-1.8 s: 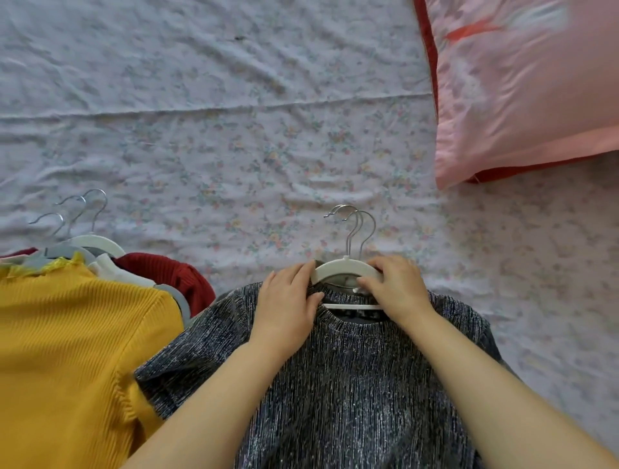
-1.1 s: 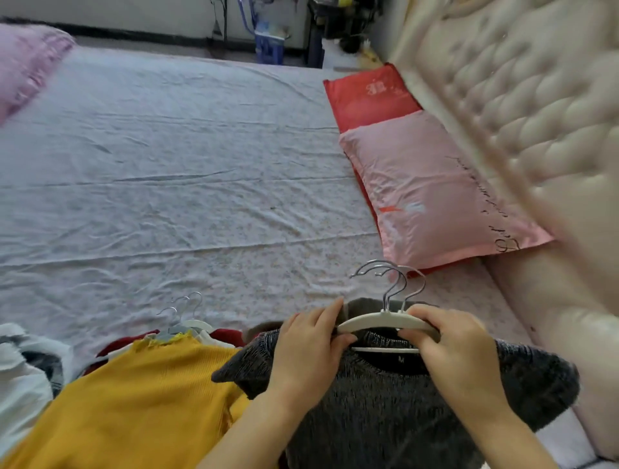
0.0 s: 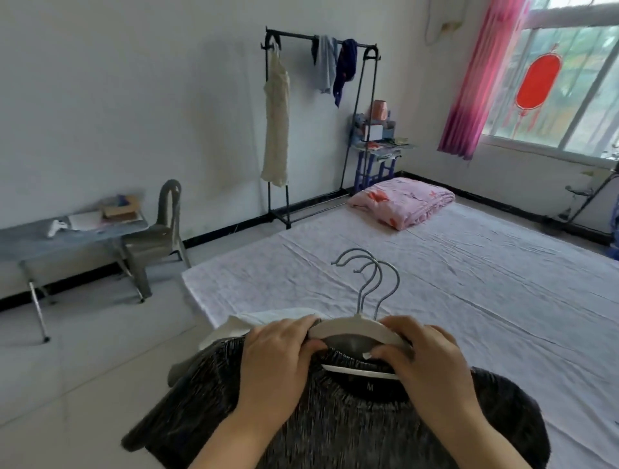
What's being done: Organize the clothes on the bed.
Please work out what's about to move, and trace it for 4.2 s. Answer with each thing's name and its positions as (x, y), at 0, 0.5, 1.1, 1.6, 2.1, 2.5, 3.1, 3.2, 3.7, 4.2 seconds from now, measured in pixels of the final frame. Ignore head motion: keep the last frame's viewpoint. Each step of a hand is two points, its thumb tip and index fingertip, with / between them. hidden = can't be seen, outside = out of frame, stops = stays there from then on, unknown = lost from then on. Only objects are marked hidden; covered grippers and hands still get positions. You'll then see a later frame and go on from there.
dark speckled T-shirt on hanger: (348, 425) (159, 317) (175, 238) (170, 231) (190, 230) (238, 259) (242, 286) (235, 286) stops
olive button-up shirt on hanger: (184, 370) (74, 297) (118, 236) (164, 220) (186, 215) hidden hidden hidden hidden hidden
left hand: (325, 333)/(319, 320) (154, 258)/(161, 254) (174, 202)/(180, 205) (179, 210)/(187, 206) (206, 205)/(214, 207) (257, 233)/(260, 234) (254, 260)/(260, 254) (253, 258)/(259, 254) (237, 253)/(244, 254) (208, 249)/(215, 249)
right hand: (369, 343)/(374, 321) (206, 278)/(192, 250) (206, 220)/(205, 197) (186, 226)/(192, 197) (218, 220)/(224, 202) (267, 245)/(273, 237) (265, 272)/(275, 270) (262, 273)/(272, 271) (254, 264)/(262, 265) (224, 259)/(234, 261)

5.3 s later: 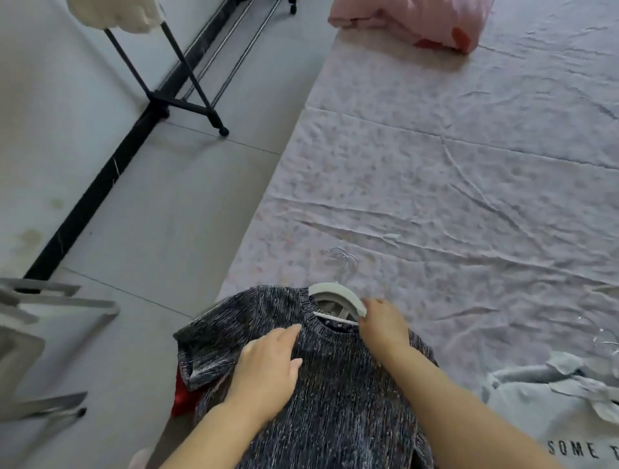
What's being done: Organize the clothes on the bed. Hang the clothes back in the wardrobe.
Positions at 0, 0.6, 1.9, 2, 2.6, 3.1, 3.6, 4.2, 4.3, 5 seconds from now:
dark speckled T-shirt on hanger: (324, 406) (325, 416) outside (291, 468) hidden hidden hidden hidden hidden hidden
left hand: (303, 348)/(300, 311) (273, 351)/(267, 307) (256, 292)/(258, 278) (234, 328)/(231, 305) unknown
right hand: (359, 311)/(358, 299) (359, 325)/(358, 305) (354, 398)/(342, 369) (344, 388)/(331, 359) unknown

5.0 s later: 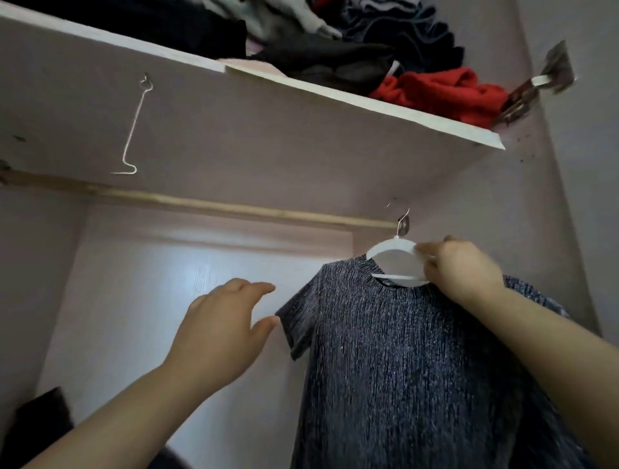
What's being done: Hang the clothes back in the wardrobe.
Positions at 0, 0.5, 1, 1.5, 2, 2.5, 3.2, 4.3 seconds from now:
dark speckled T-shirt on hanger: (406, 382) (393, 356) (410, 374) stops
left hand: (282, 303)/(279, 266) (294, 323)/(295, 291) (193, 420)/(198, 369) unknown
right hand: (431, 260)/(415, 250) (407, 276)/(398, 267) (319, 385)/(307, 356) unknown

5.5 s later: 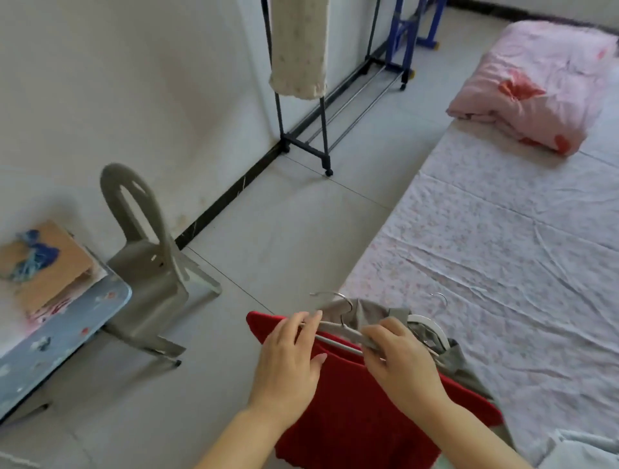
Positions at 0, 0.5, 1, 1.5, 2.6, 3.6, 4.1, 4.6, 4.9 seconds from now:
red T-shirt on hanger: (358, 411) outside hidden hidden hidden hidden hidden hidden hidden
left hand: (327, 355)/(321, 309) outside unknown
right hand: (362, 353)/(355, 342) outside unknown

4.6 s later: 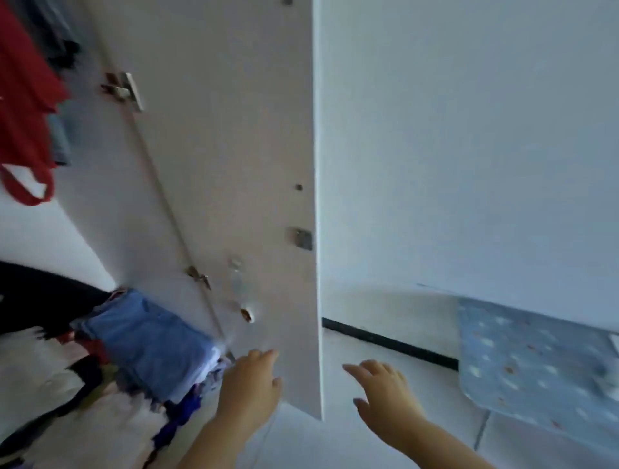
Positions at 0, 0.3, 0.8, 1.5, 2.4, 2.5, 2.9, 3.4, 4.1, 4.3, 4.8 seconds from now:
left hand: (284, 372)/(280, 348) outside/(598, 430) unknown
right hand: (352, 388)/(340, 351) outside unknown

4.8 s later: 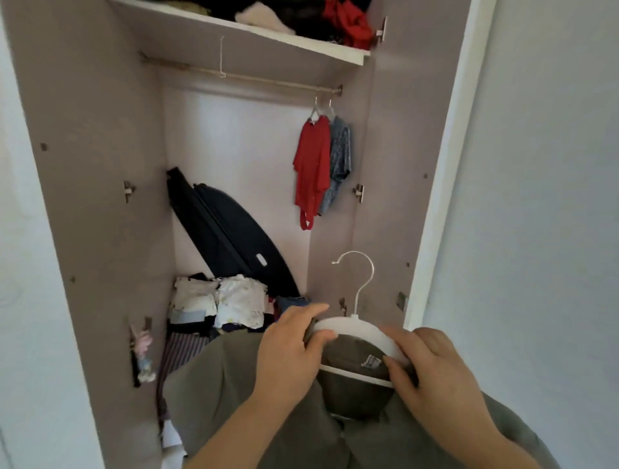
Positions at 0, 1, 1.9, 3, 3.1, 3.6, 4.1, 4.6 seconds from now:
olive button-up shirt on hanger: (343, 435) (316, 203) (309, 163) hidden hidden hidden hidden hidden
left hand: (333, 327)/(330, 301) (269, 151)/(267, 137) (260, 139)/(259, 127) (190, 337)/(180, 329) (178, 377)/(164, 370) outside unknown
right hand: (382, 367)/(382, 332) (305, 144)/(303, 137) (309, 114)/(307, 109) (207, 323)/(196, 313) (198, 355)/(184, 346) outside unknown

